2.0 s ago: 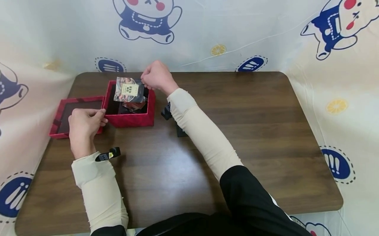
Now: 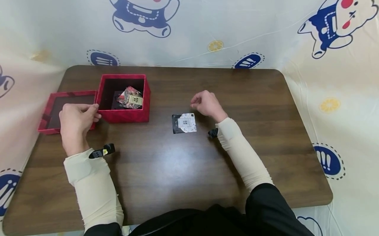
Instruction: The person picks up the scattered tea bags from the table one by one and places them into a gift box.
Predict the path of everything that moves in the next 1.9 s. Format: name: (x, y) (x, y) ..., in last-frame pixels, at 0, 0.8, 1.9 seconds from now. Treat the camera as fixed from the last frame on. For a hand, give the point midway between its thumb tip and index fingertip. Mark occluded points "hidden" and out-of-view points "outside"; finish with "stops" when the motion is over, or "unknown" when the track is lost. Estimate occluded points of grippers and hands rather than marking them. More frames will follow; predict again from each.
black and white tea packet: (184, 123) (184, 121) (172, 93)
right hand: (185, 105) (189, 113) (182, 89)

